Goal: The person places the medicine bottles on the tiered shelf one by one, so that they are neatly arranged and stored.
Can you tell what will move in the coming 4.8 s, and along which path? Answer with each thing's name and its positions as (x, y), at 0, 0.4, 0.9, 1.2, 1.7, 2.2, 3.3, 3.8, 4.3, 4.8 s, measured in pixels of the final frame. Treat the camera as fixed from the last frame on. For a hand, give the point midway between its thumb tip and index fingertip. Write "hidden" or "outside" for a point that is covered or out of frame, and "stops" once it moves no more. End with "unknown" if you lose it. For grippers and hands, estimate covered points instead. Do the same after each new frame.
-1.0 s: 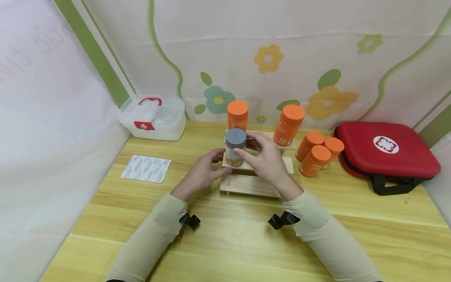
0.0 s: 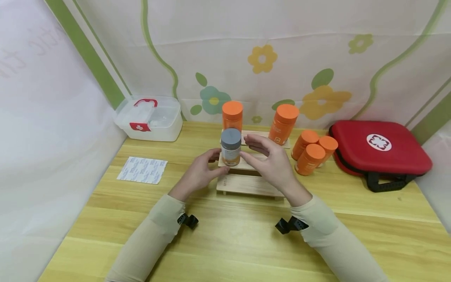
right hand: (243, 146) (251, 148) (264, 152) (271, 153) (281, 155) (292, 157) (312, 159) (320, 162) (327, 161) (325, 159)

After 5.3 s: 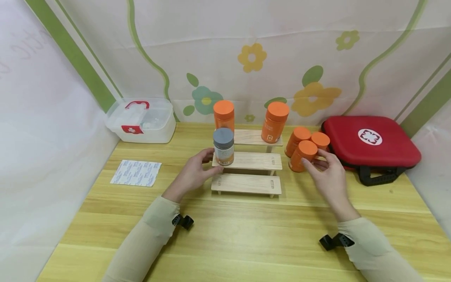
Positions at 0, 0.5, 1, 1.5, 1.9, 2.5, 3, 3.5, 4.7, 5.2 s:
orange medicine bottle: (302, 157) (299, 156) (299, 156) (300, 156) (302, 156) (303, 158) (306, 155) (306, 153) (291, 146) (284, 146)
right hand: (311, 154) (305, 153) (306, 153) (306, 153) (307, 153) (310, 154) (313, 153) (315, 151) (300, 144) (291, 144)

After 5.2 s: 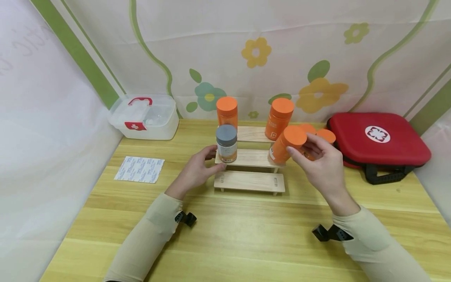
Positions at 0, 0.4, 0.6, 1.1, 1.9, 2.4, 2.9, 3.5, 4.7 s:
left hand: (222, 156) (222, 156) (222, 156) (222, 156) (222, 155) (222, 155) (220, 157) (217, 164) (215, 162)
right hand: (295, 142) (292, 143) (288, 143) (285, 143) (283, 145) (287, 146) (296, 149) (307, 149) (338, 143)

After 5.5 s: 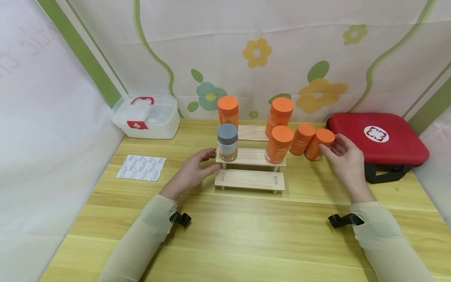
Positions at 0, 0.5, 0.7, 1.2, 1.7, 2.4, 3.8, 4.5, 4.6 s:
orange medicine bottle: (319, 145) (319, 145) (319, 145) (322, 148) (322, 151) (312, 161) (258, 170) (240, 166) (238, 165)
right hand: (332, 138) (325, 138) (326, 139) (330, 143) (331, 148) (321, 159) (263, 170) (243, 164) (240, 163)

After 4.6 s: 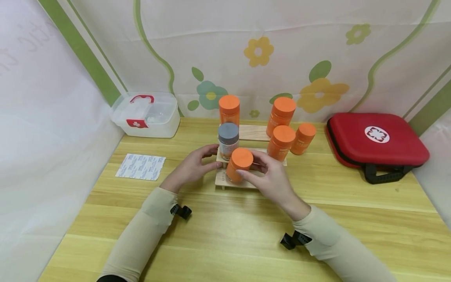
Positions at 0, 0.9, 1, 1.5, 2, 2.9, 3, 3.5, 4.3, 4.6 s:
orange medicine bottle: (239, 165) (228, 167) stops
right hand: (241, 163) (229, 166) (230, 166) (245, 170) (273, 174) (320, 149) (321, 146) (318, 137) (308, 133) (308, 133)

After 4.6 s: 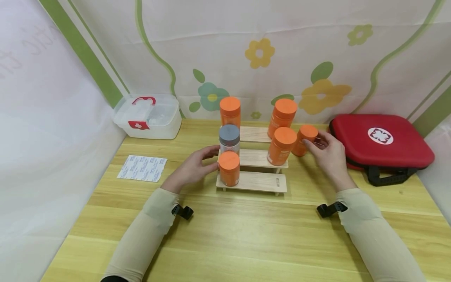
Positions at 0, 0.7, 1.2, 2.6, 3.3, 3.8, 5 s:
orange medicine bottle: (304, 140) (305, 140) (307, 142) (318, 155) (308, 166) (294, 172) (280, 172)
right hand: (309, 134) (309, 134) (314, 137) (329, 155) (319, 167) (305, 172) (286, 173)

